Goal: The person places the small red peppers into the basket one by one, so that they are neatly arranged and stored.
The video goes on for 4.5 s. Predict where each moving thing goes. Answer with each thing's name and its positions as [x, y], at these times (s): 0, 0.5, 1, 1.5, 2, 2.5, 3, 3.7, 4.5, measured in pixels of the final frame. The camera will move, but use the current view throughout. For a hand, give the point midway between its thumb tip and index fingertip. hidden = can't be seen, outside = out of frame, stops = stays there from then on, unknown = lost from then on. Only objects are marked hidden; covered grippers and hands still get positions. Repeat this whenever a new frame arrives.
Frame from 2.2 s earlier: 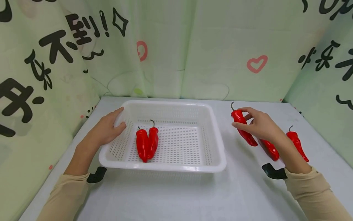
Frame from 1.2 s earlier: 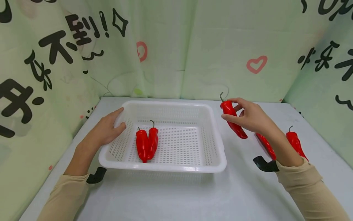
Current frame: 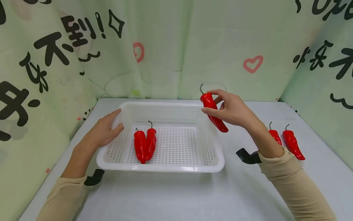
small red pepper: [212, 113] [203, 111] [196, 108] [188, 108] [181, 109] [173, 113] [167, 121] [163, 131] [163, 144]
right hand: [210, 103] [200, 100] [194, 98] [185, 98] [179, 99] [172, 104] [168, 112] [167, 123] [166, 129]

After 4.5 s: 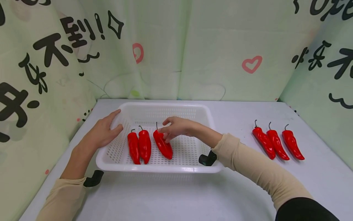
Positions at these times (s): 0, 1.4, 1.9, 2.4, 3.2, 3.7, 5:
right hand: [166, 129] [163, 123] [168, 106] [180, 96] [209, 91] [227, 95] [245, 112]

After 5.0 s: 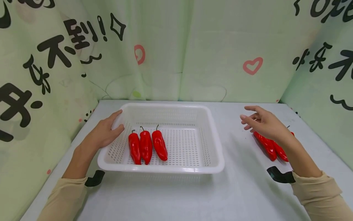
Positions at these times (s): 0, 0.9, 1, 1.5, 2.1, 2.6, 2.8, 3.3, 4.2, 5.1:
small red pepper: [266, 145] [266, 145] [266, 145] [266, 145] [259, 146] [256, 145] [255, 144] [252, 139] [241, 129] [229, 121]
right hand: [246, 113] [258, 124] [258, 125] [264, 128] [260, 137] [256, 137] [255, 136] [253, 129] [243, 119] [232, 110]

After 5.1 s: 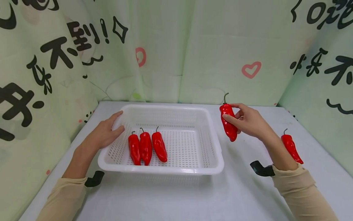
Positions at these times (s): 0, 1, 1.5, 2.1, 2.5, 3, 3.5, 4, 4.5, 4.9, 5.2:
small red pepper: [228, 122] [212, 114] [202, 110] [190, 111] [183, 111] [174, 117] [171, 125] [169, 133] [169, 141] [168, 146] [167, 149]
right hand: [231, 113] [213, 103] [203, 100] [191, 101] [185, 102] [175, 108] [171, 117] [171, 126] [172, 135] [173, 138] [172, 138]

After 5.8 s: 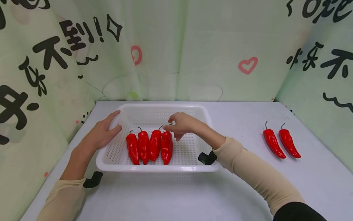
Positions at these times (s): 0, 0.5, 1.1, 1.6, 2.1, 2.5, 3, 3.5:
right hand: [171, 127] [167, 115] [175, 103] [184, 103] [198, 102] [212, 102] [226, 106] [241, 108]

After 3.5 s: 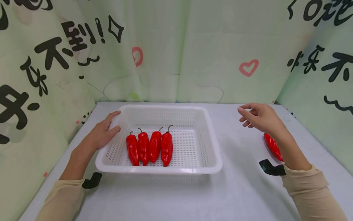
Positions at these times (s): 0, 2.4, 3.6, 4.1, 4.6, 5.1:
small red pepper: [272, 146] [265, 142] [255, 135] [248, 131] [241, 128] [232, 125]
right hand: [242, 110] [264, 135] [254, 130] [246, 125] [238, 122] [230, 120]

